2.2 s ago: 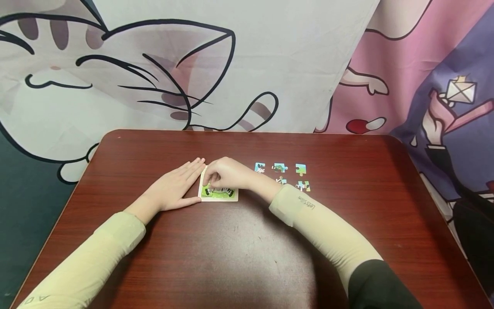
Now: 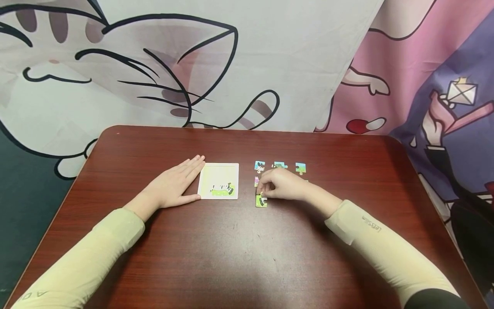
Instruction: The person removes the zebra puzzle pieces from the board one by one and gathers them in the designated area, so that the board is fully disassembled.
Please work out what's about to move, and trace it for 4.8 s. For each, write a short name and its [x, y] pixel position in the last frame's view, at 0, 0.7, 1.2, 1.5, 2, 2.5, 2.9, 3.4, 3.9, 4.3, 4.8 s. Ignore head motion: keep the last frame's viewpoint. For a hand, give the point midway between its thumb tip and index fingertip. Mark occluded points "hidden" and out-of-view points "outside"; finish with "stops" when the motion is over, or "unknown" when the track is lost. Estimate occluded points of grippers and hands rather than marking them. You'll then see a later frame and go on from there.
right hand: [261, 195] [259, 195] [259, 194] [258, 193] [249, 190] [239, 189] [230, 186] [222, 187] [219, 190] stops

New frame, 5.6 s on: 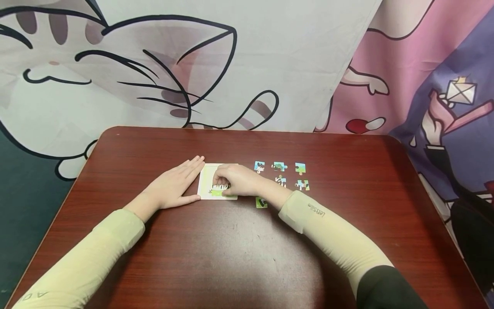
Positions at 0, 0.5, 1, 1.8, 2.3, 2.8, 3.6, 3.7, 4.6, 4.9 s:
green edge puzzle piece with zebra legs: [217, 191] [216, 191] [221, 190] [260, 187] [274, 193] [279, 200] [282, 204] stops
right hand: [218, 190] [216, 187] [220, 185] [260, 184] [276, 190] [281, 197] [282, 201] [282, 202] [281, 196] [276, 192]

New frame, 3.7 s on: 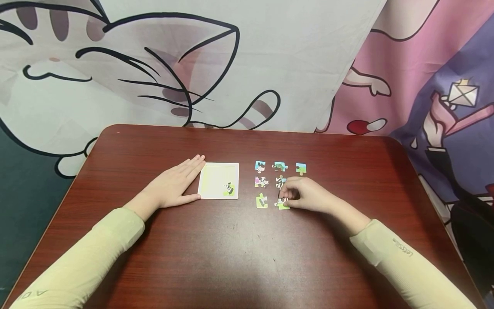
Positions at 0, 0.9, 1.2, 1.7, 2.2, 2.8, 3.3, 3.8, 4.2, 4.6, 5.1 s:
right hand: [283, 202] [282, 196] [277, 192] [264, 190] [251, 189] [231, 187] [227, 190] [226, 189] [227, 189] [226, 187] [226, 184]

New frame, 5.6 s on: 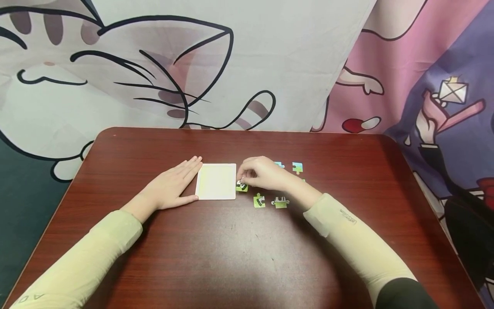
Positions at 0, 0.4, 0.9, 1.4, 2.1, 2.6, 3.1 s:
green corner puzzle piece with zebra markings: [242, 186] [257, 186] [278, 187] [296, 195] [301, 203] stops
right hand: [239, 180] [256, 180] [278, 182] [294, 191] [300, 198] stops

